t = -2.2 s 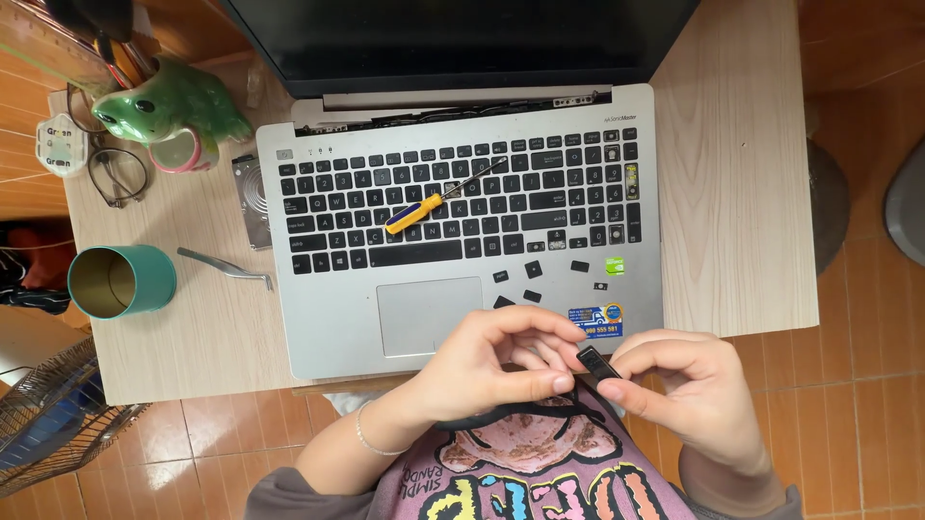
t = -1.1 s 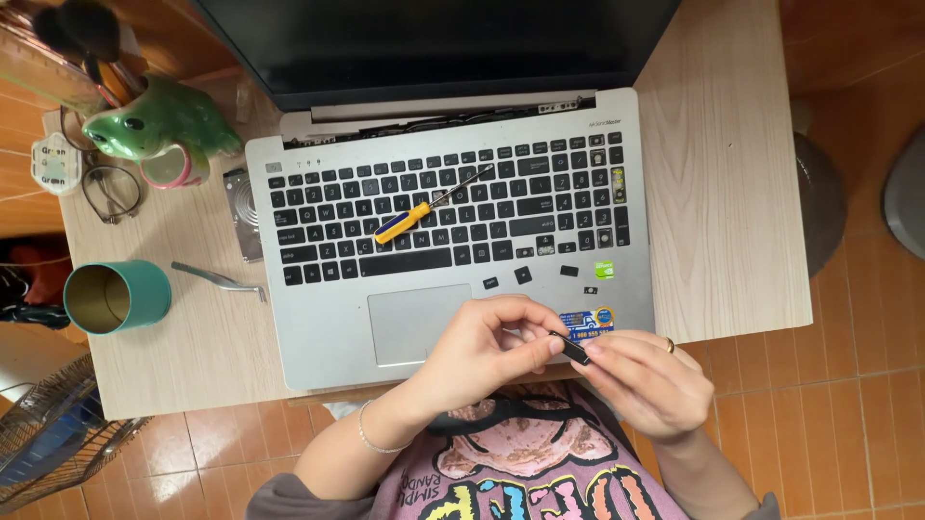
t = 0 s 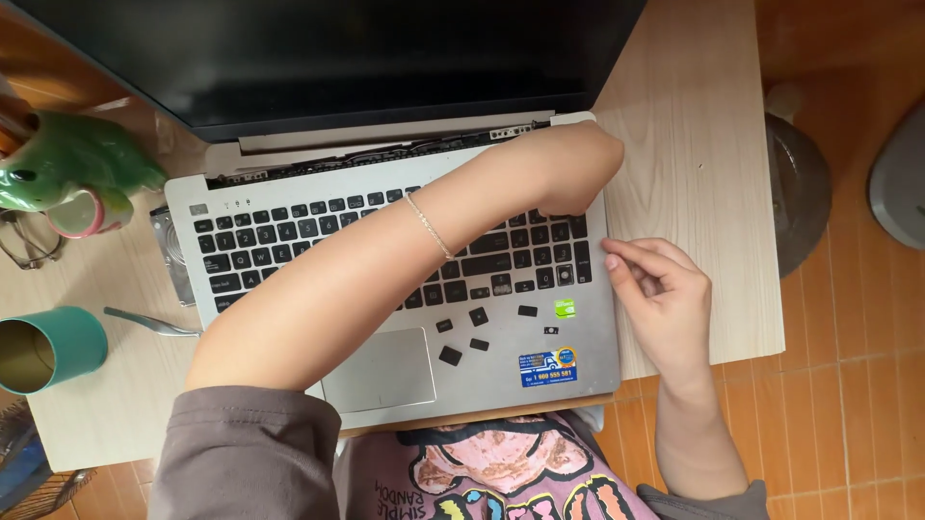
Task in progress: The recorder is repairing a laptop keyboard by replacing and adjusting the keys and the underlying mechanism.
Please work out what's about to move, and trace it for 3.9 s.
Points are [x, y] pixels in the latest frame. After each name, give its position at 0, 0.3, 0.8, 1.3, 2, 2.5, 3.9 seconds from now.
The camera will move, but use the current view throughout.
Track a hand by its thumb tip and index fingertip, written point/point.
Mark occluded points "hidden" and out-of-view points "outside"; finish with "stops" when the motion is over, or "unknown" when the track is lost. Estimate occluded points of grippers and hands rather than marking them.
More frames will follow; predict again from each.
long black keycap: hidden hidden hidden [582, 217] [587, 234] [588, 241] [585, 226]
left hand: [560, 194]/[560, 196] [580, 189]/[589, 187] [599, 196]/[605, 190] [554, 198]/[576, 189] [543, 246]/[573, 223] [400, 339]/[449, 287] [363, 357]/[383, 338]
right hand: [607, 261]/[605, 240] [599, 257]/[599, 236] [589, 268]/[582, 238] [583, 275]/[582, 239] [599, 272]/[591, 255] [601, 269]/[594, 244] [585, 243]/[588, 230]

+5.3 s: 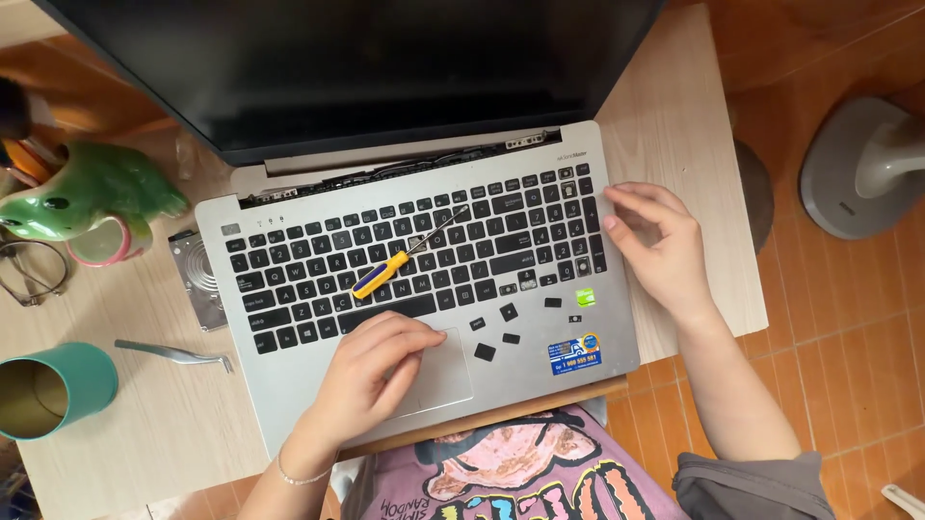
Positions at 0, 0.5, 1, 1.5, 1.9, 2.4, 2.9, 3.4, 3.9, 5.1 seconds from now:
long black keycap: [591, 214] [593, 217] [589, 213] [588, 212] [587, 207] [588, 212] [590, 209] [572, 228] [536, 247] [536, 247]
right hand: [607, 219]/[607, 191] [597, 194]/[601, 185] [582, 193]/[600, 194] [602, 185]/[597, 183] [582, 189]/[595, 187] [585, 196]/[594, 190] [588, 227]/[605, 214] [588, 239]/[586, 230] [595, 213]/[590, 200] [592, 204]/[597, 205]

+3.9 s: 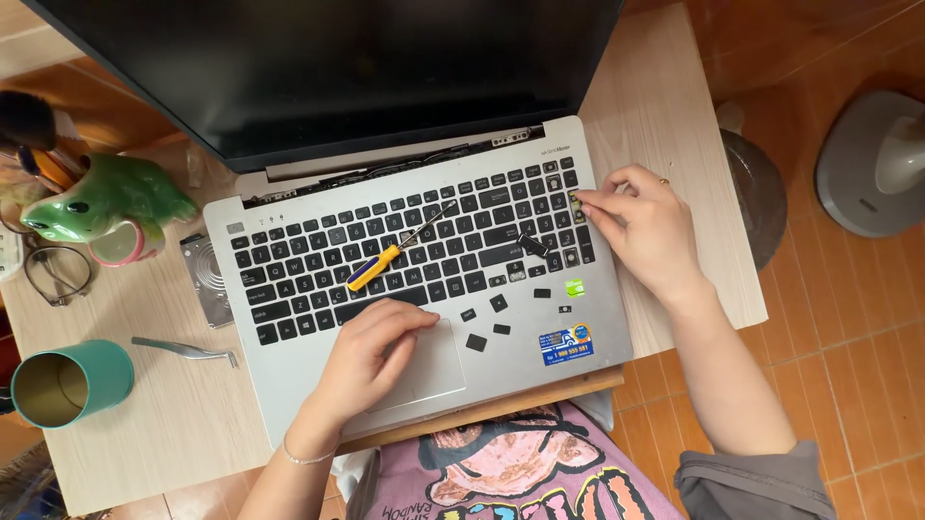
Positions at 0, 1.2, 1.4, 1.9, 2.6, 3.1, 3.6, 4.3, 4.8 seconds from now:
curved metal tweezers: [185, 350] [185, 350] [185, 350] [165, 377] [413, 423] [464, 408] [483, 228] [571, 219] [566, 204]
left hand: [409, 337]/[428, 319] [411, 339]/[430, 324] [379, 325]/[390, 307] [157, 399]/[139, 402] [426, 464]/[426, 457] [517, 432]/[520, 404] [534, 234]/[536, 214] [569, 223]/[579, 205] [586, 214]/[578, 201]
right hand: [585, 210]/[579, 197] [583, 202]/[588, 203] [577, 205]/[581, 202] [627, 191]/[627, 187] [459, 452]/[433, 456] [519, 390]/[529, 375] [659, 124]/[617, 149] [615, 134]/[586, 163] [617, 133]/[585, 164]

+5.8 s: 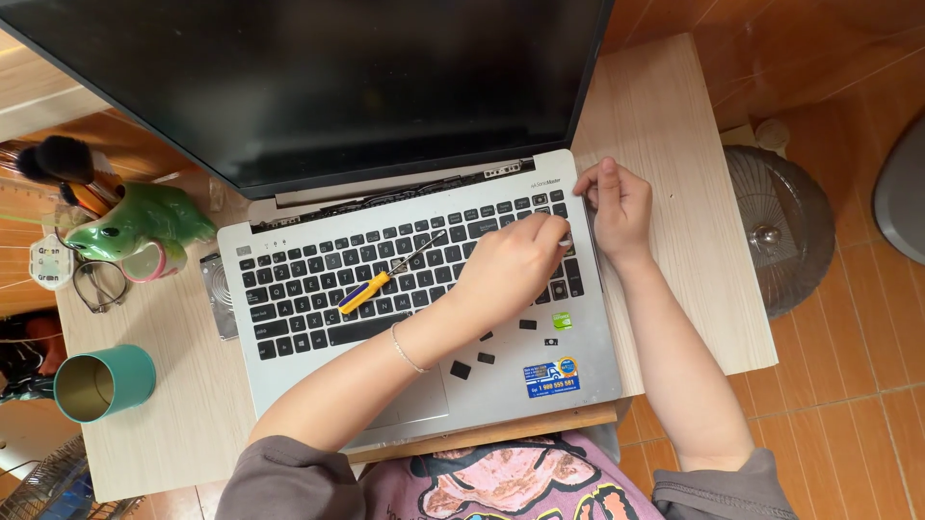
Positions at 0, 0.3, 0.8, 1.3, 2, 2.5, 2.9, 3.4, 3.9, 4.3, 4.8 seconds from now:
curved metal tweezers: [561, 243] [569, 250] [539, 229] [517, 203] [512, 181] [523, 184] [485, 189] [496, 182] [496, 175] [498, 174] [506, 174]
left hand: [564, 249]/[556, 238] [558, 256]/[556, 248] [556, 239]/[545, 229] [536, 215]/[526, 205] [531, 198]/[522, 195] [537, 204]/[528, 196] [506, 211]/[498, 204] [518, 205]/[508, 208] [518, 196]/[505, 202] [521, 195]/[507, 195] [526, 197]/[513, 197]
right hand: [607, 161]/[581, 192] [608, 161]/[582, 192] [606, 163]/[580, 194] [574, 180]/[578, 189] [555, 217]/[576, 191] [555, 215]/[580, 191] [559, 207]/[582, 191] [554, 224]/[581, 193] stops

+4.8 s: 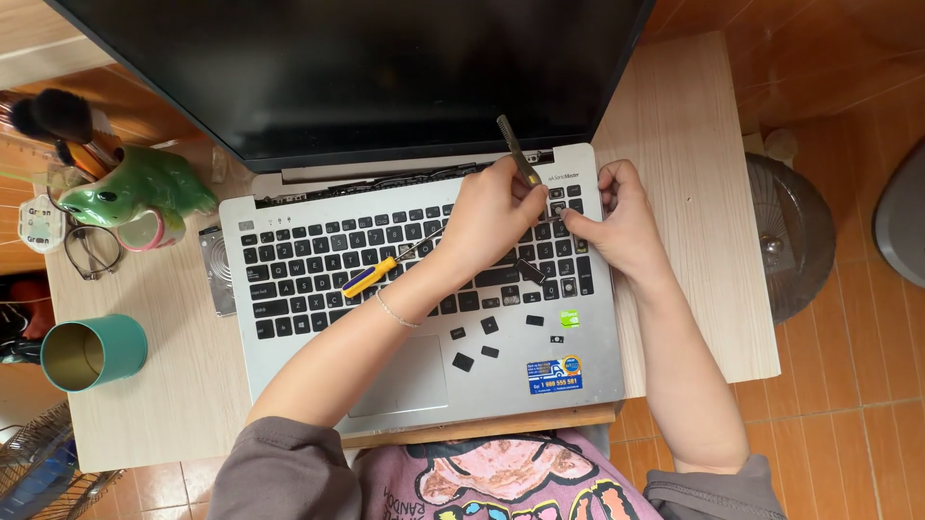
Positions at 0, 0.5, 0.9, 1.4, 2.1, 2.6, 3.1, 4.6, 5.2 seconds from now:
long black keycap: [530, 272] [530, 272] [530, 272] [530, 272] [573, 294] [639, 254] [625, 257] [616, 262] [624, 260]
curved metal tweezers: [525, 165] [461, 196] [6, 480] [120, 429] [265, 359] [264, 352] stops
left hand: [544, 189]/[529, 188] [487, 225]/[484, 218] [23, 456]/[22, 457] [117, 416]/[108, 416] [245, 377]/[255, 352] [302, 376]/[314, 369] [330, 373]/[340, 364] [346, 367]/[351, 358] [346, 367]/[350, 355]
right hand: [565, 214]/[598, 186] [590, 198]/[611, 182] [623, 179]/[634, 180] [659, 164]/[662, 170] [571, 302]/[579, 286] [648, 262]/[647, 252] [630, 269]/[638, 257] [626, 275]/[625, 253] [635, 261]/[657, 246]

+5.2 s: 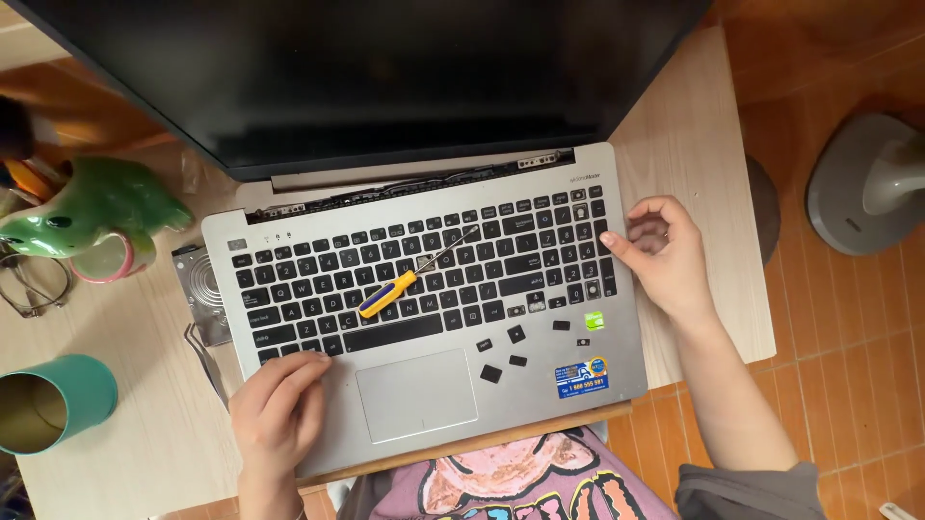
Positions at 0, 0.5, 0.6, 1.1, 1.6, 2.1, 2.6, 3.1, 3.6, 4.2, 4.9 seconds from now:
yellow and blue screwdriver: [412, 276] [412, 276] [412, 276] [412, 276] [412, 276] [412, 276] [412, 276] [412, 276] [398, 282] [376, 358] [353, 339]
left hand: [313, 372]/[319, 359] [314, 372]/[321, 359] [314, 370]/[319, 359] [315, 366]/[323, 355] [319, 367]/[327, 357] [318, 366]/[325, 356] [320, 368]/[328, 359] [388, 358]/[397, 341] [380, 321]/[384, 290] [355, 398]/[363, 362] [329, 375]/[318, 355]
right hand: [606, 236]/[626, 220] [603, 220]/[611, 212] [597, 222]/[613, 222] [597, 217]/[617, 218] [601, 222]/[612, 217] [603, 238]/[610, 218] [634, 293]/[626, 257] [593, 335]/[589, 313] [580, 354]/[580, 342] [519, 357]/[519, 347] [512, 369]/[516, 352]

